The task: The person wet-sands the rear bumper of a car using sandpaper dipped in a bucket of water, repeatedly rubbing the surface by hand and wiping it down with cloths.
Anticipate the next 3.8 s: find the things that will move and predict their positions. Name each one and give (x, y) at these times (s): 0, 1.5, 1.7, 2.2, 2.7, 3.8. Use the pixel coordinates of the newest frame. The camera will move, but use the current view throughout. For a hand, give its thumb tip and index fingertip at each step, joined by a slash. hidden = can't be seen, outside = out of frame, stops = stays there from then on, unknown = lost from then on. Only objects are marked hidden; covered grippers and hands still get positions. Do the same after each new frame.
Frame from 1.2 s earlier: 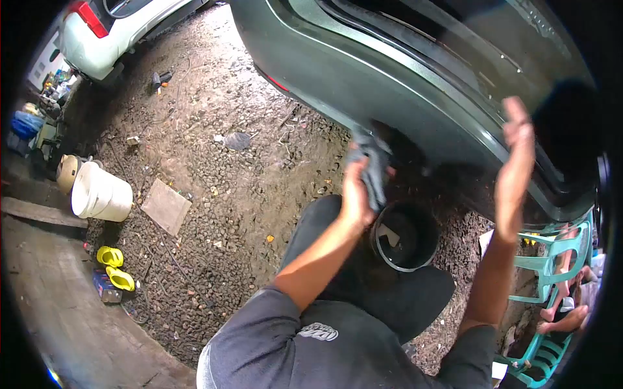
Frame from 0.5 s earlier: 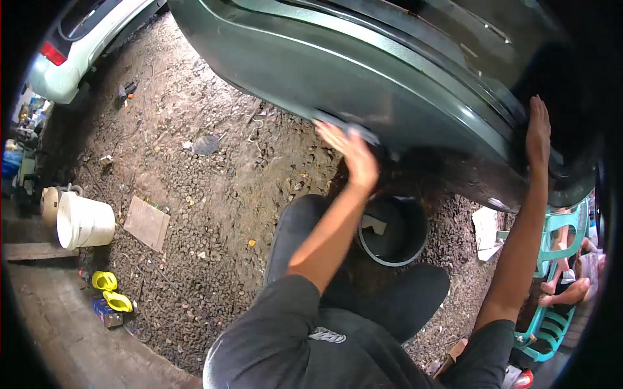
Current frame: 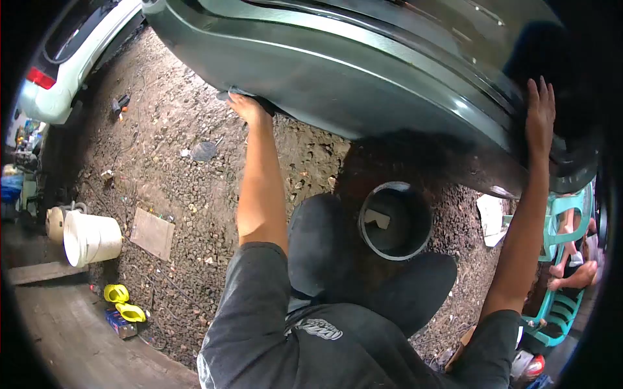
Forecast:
dark gray cloth: (248, 97) (474, 211) (513, 195) (493, 184) (507, 189) (546, 198)
left hand: (234, 90)/(240, 82) (495, 143)/(478, 132) (465, 17)/(451, 4) (443, 8)/(430, 3) (434, 4)/outside (433, 12)/(446, 5)
right hand: (535, 98)/(533, 76) (473, 210)/(488, 194) (508, 197)/(531, 191) (477, 189)/(516, 171) (490, 191)/(533, 182) (554, 200)/(556, 193)

